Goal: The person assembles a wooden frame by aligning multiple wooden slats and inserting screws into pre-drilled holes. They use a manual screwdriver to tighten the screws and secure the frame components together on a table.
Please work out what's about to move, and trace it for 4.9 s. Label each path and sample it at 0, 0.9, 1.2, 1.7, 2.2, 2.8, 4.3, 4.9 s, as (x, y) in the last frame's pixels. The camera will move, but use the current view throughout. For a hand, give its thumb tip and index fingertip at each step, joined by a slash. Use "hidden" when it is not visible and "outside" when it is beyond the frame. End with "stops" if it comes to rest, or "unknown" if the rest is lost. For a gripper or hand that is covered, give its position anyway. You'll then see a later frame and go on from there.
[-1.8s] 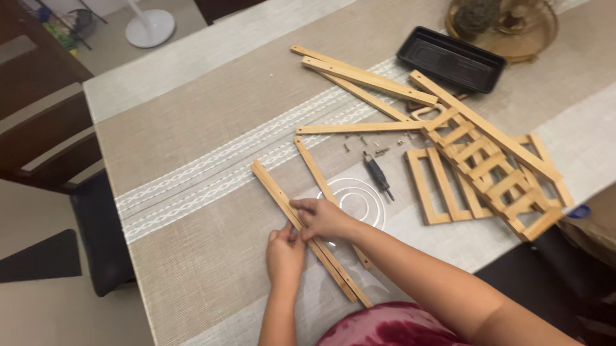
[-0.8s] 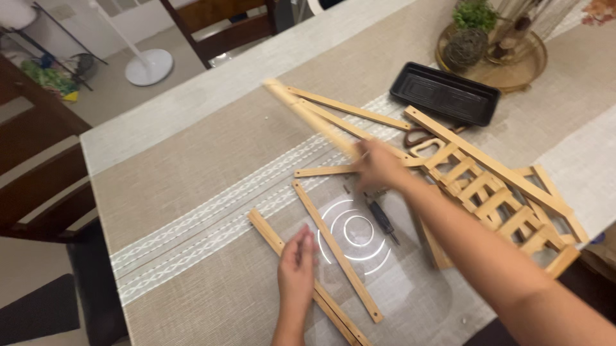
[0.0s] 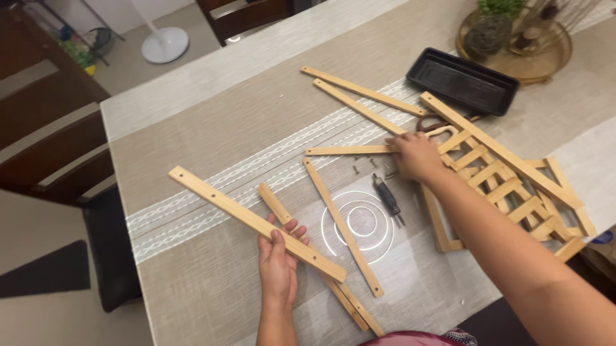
wooden slat with drilled holes: (258, 224) (244, 221) (252, 221) (303, 203) (291, 213) (234, 274) (230, 296) (231, 295)
wooden slat with drilled holes: (501, 151) (501, 151) (501, 151) (511, 139) (432, 119) (243, 280) (251, 290) (246, 295)
left hand: (273, 231)/(273, 217) (263, 232)/(261, 218) (268, 232)/(266, 221) (312, 219)/(312, 205) (302, 221)/(301, 204) (242, 270)/(253, 260) (232, 285)/(245, 280) (234, 286)/(241, 283)
right hand: (395, 157)/(387, 140) (343, 205)/(328, 192) (391, 152)/(387, 128) (501, 171)/(505, 134) (451, 143)/(454, 126) (258, 279)/(255, 268) (270, 306)/(265, 287) (272, 314)/(256, 283)

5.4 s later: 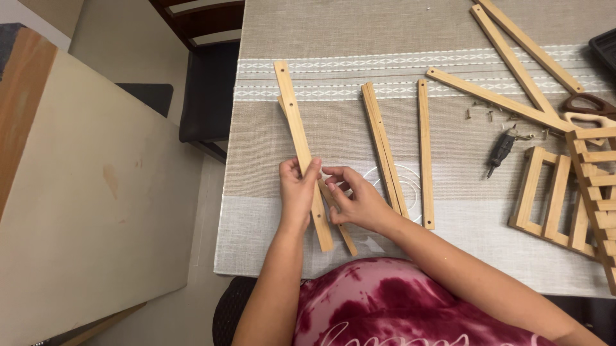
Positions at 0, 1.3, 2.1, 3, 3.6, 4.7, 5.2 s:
wooden slat with drilled holes: (303, 157) (316, 175) (315, 172) (315, 172) (305, 173) (295, 174) (293, 169)
wooden slat with drilled holes: (320, 180) (329, 174) (323, 171) (323, 171) (312, 173) (302, 173) (301, 174)
pair of wooden slats screwed together at one end: (385, 158) (385, 158) (385, 158) (385, 158) (379, 161) (348, 149) (348, 151)
left hand: (316, 157)/(304, 158) (314, 169)/(299, 154) (312, 168)/(301, 157) (328, 170)/(301, 152) (318, 177)/(296, 155) (297, 168)/(287, 161) (294, 164)/(287, 165)
right hand: (330, 192)/(326, 174) (341, 197)/(336, 179) (439, 220)/(409, 193) (426, 240)/(386, 220) (374, 189)/(378, 149) (350, 171)/(354, 139) (356, 171)/(355, 148)

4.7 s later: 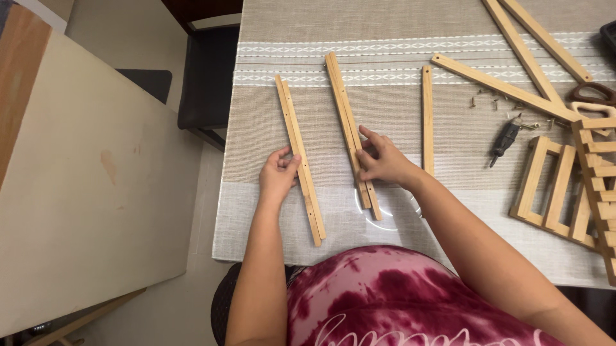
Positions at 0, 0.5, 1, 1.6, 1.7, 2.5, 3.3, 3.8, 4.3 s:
wooden slat with drilled holes: (297, 161) (295, 156) (296, 156) (300, 158) (300, 156) (298, 156) (296, 148) stops
left hand: (299, 155)/(289, 148) (296, 151)/(288, 152) (293, 147)/(290, 153) (304, 153)/(293, 152) (304, 153)/(294, 152) (303, 152)/(292, 153) (278, 145)/(286, 146) (275, 149)/(277, 156) (278, 146)/(281, 154)
right hand: (354, 158)/(359, 126) (359, 158)/(359, 135) (358, 157)/(360, 134) (323, 198)/(310, 179) (318, 204)/(306, 187) (314, 192)/(312, 160) (354, 157)/(345, 136) (377, 165)/(365, 142) (373, 153)/(363, 140)

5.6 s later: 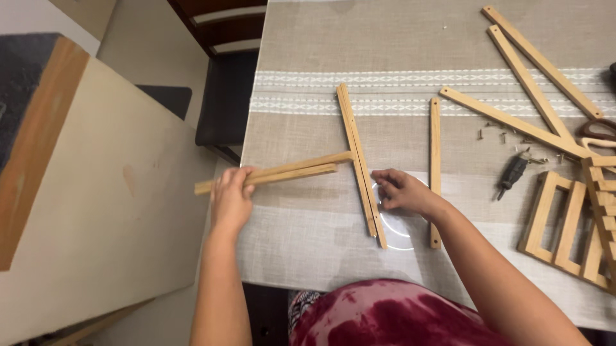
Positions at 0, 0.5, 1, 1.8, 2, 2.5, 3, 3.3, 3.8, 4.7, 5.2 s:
wooden slat with drilled holes: (275, 171) (294, 169) (309, 170) (324, 162) (326, 156) (304, 145) (287, 174) (249, 165) (319, 182) (304, 194) (306, 169)
wooden slat with drilled holes: (269, 179) (286, 173) (299, 174) (298, 173) (298, 176) (282, 170) (280, 181) (248, 175) (312, 189) (297, 187) (287, 180)
left hand: (254, 187)/(254, 169) (274, 177)/(289, 161) (283, 179)/(306, 164) (297, 176)/(291, 151) (292, 183)/(286, 144) (284, 175)/(271, 154) (291, 177)/(288, 168) (289, 186)/(264, 159) (322, 216)/(321, 195) (304, 204)/(308, 191) (295, 201)/(297, 184)
right hand: (379, 193)/(374, 176) (387, 205)/(379, 169) (385, 202)/(374, 190) (409, 171)/(375, 190) (409, 172)/(381, 185) (388, 190)/(374, 181) (346, 236)/(337, 218) (328, 206)/(324, 184) (328, 146)/(303, 145) (316, 236)/(313, 209) (327, 219)/(313, 198)

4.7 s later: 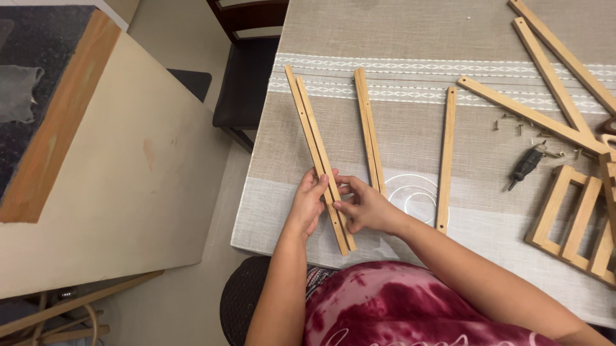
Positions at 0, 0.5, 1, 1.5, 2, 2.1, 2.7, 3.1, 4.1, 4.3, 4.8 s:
wooden slat with drilled holes: (325, 163) (330, 140) (327, 151) (355, 123) (331, 159) (327, 159) (326, 156) (326, 159) (335, 169) (330, 144) (326, 103)
wooden slat with drilled holes: (317, 161) (308, 152) (308, 151) (311, 153) (317, 154) (318, 155) (321, 160) (321, 163) (328, 171) (323, 146) (317, 103)
pair of wooden slats screwed together at one end: (372, 144) (372, 144) (372, 144) (372, 144) (372, 144) (372, 144) (372, 144) (376, 149) (380, 160) (383, 154) (401, 73)
left hand: (323, 174)/(327, 165) (316, 170)/(317, 157) (315, 166)/(318, 155) (319, 158)/(311, 155) (327, 163)/(315, 155) (326, 163)/(314, 156) (333, 165)/(318, 160) (340, 164)/(309, 147) (339, 159)/(338, 163) (337, 146)/(330, 139) (339, 131)/(326, 117)
right hand: (334, 203)/(332, 180) (346, 188)/(333, 169) (341, 191)/(334, 169) (365, 163)/(367, 142) (341, 192)/(341, 166) (333, 191)/(332, 167) (339, 188)/(339, 158) (365, 170)/(387, 134) (372, 163)/(381, 146) (377, 148)/(383, 134) (401, 125)/(395, 108)

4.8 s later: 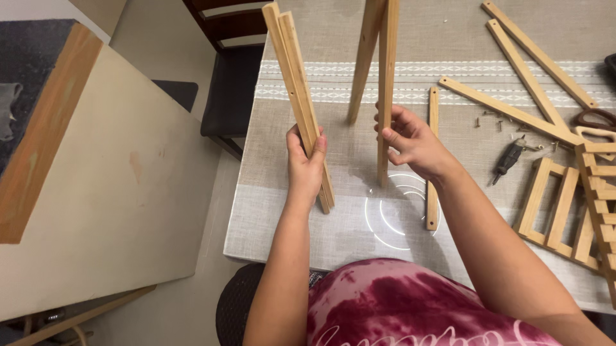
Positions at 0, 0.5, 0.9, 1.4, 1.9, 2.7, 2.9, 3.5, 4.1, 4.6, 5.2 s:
wooden slat with drilled holes: (308, 110) (309, 115) (334, 130) (342, 130) (335, 128) (332, 123) (335, 122) (340, 121) (329, 132) (330, 150) (337, 166)
wooden slat with drilled holes: (299, 111) (299, 119) (321, 130) (331, 148) (318, 135) (323, 149) (329, 140) (332, 143) (322, 149) (321, 165) (327, 171)
pair of wooden slats screwed together at one end: (377, 77) (368, 83) (374, 88) (361, 102) (352, 106) (353, 105) (351, 108) (352, 112) (379, 85) (403, 149) (393, 180)
left hand: (322, 137)/(308, 123) (323, 144)/(304, 129) (342, 154)/(328, 135) (344, 160)/(329, 136) (327, 160)/(324, 148) (333, 173)/(320, 157) (340, 164)/(328, 148) (349, 165)/(332, 151) (338, 168)/(329, 147) (334, 170)/(331, 156) (328, 167)/(339, 170)
right hand: (382, 128)/(375, 111) (377, 137)/(372, 118) (360, 122)/(354, 111) (340, 122)/(342, 92) (331, 121)/(333, 90) (332, 120)/(332, 90) (334, 115)/(333, 88) (339, 114)/(329, 94) (373, 92)/(367, 83) (386, 122)/(395, 120) (374, 142)/(388, 138)

